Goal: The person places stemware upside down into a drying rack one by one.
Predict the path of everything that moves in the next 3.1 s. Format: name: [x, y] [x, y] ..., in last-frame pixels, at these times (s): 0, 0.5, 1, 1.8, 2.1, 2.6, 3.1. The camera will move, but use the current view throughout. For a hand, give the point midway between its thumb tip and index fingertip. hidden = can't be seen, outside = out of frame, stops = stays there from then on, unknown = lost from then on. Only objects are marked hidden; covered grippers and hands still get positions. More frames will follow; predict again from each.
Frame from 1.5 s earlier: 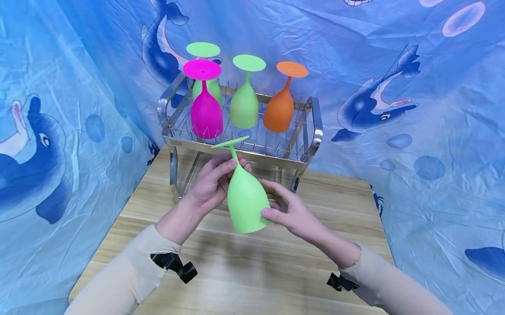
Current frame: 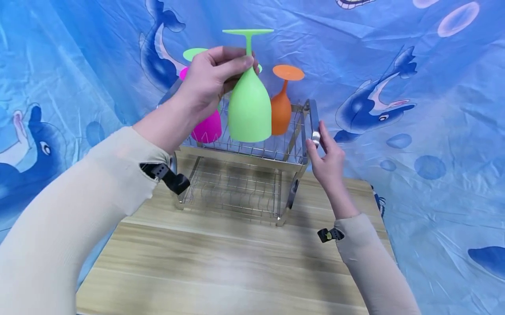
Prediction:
light green plastic wine glass: [249, 98] [255, 97] [256, 107] [258, 113] [258, 120] stops
left hand: [249, 58] [260, 63] [260, 76] [260, 87] [260, 96] stops

